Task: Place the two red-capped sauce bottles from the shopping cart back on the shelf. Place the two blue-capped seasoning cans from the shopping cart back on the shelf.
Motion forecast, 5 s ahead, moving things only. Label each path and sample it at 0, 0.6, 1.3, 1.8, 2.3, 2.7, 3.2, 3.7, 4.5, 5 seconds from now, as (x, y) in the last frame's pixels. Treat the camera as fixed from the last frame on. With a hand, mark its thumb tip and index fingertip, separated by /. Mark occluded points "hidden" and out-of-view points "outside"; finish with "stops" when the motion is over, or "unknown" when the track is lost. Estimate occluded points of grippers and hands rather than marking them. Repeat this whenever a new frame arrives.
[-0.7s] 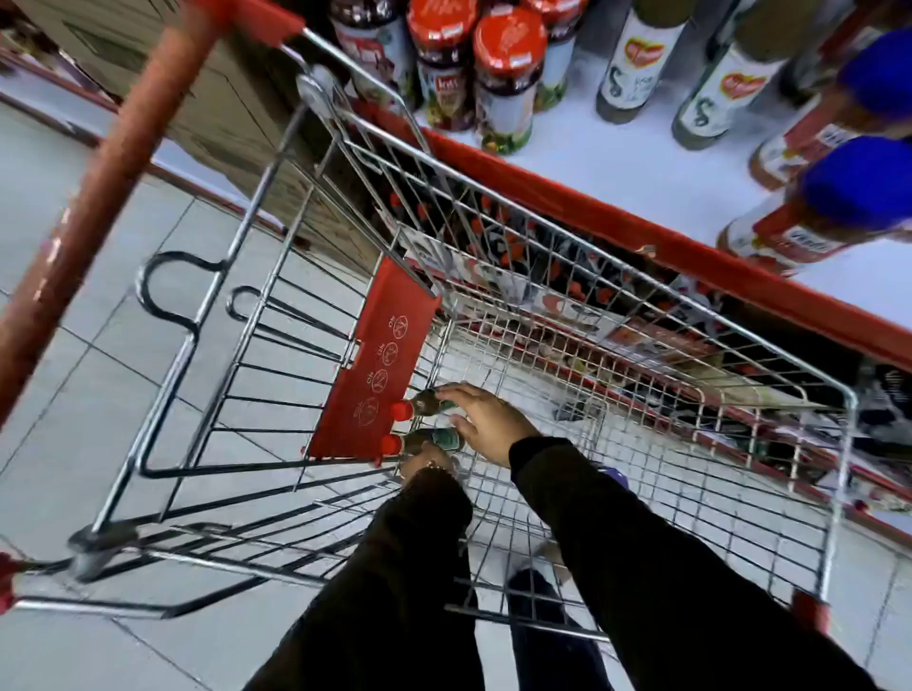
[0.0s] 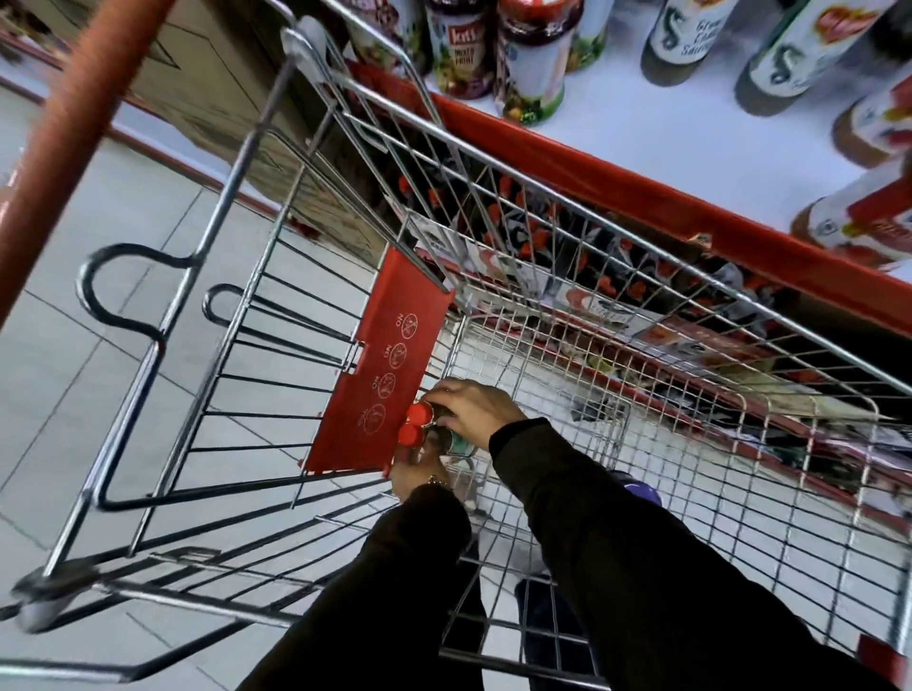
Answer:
red-capped green sauce bottle: (439, 442) (482, 388) (673, 104) (670, 68) (656, 61) stops
red-capped green sauce bottle: (439, 415) (539, 389) (872, 135) (833, 102) (810, 104) stops
blue-capped dark seasoning jar: hidden hidden (634, 512) (634, 512) (634, 512) (634, 512) (633, 504) (637, 488) outside outside
blue-capped orange seasoning jar: (638, 493) (638, 493) (638, 493) (638, 493) (638, 493) (638, 493) (622, 525) (652, 497) outside outside
left hand: (432, 433)/(413, 438) (485, 401)/(468, 381) (827, 2)/outside outside (751, 110)/(659, 39) (659, 434)/(638, 363) (622, 534)/(611, 474) (641, 515)/(619, 464) outside outside
right hand: (440, 419)/(424, 393) (542, 407)/(552, 366) outside (905, 43)/outside (873, 210)/outside (752, 492)/(783, 433) (670, 581)/(679, 531) (697, 555)/(716, 527) outside outside

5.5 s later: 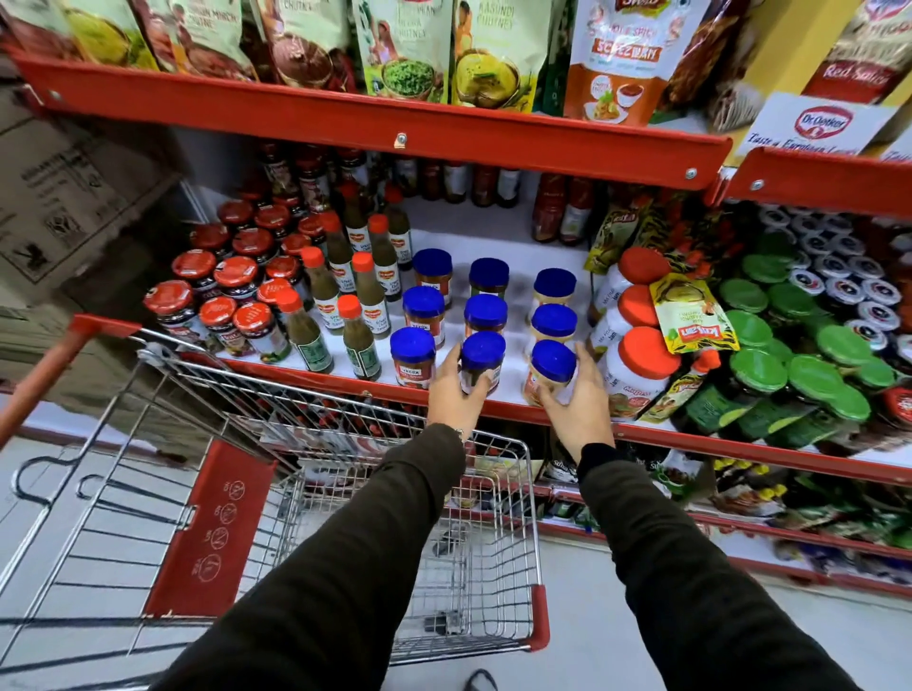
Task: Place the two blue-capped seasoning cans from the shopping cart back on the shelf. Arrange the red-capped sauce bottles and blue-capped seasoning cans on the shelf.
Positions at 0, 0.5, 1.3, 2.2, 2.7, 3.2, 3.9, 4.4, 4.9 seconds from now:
left hand: (489, 377)/(468, 344) (358, 359)/(330, 320) (302, 321)/(288, 308) (294, 323)/(288, 300) (295, 323)/(286, 307) (337, 345)/(326, 330) (450, 348)/(476, 353) (457, 349)/(468, 350) (534, 363)/(536, 365)
right hand: (537, 385)/(574, 345) (411, 352)/(446, 305) (339, 330)/(346, 310) (337, 333)/(344, 311) (337, 338)/(346, 317) (431, 330)/(444, 311) (512, 344)/(493, 346) (511, 355)/(497, 356) (579, 389)/(568, 372)

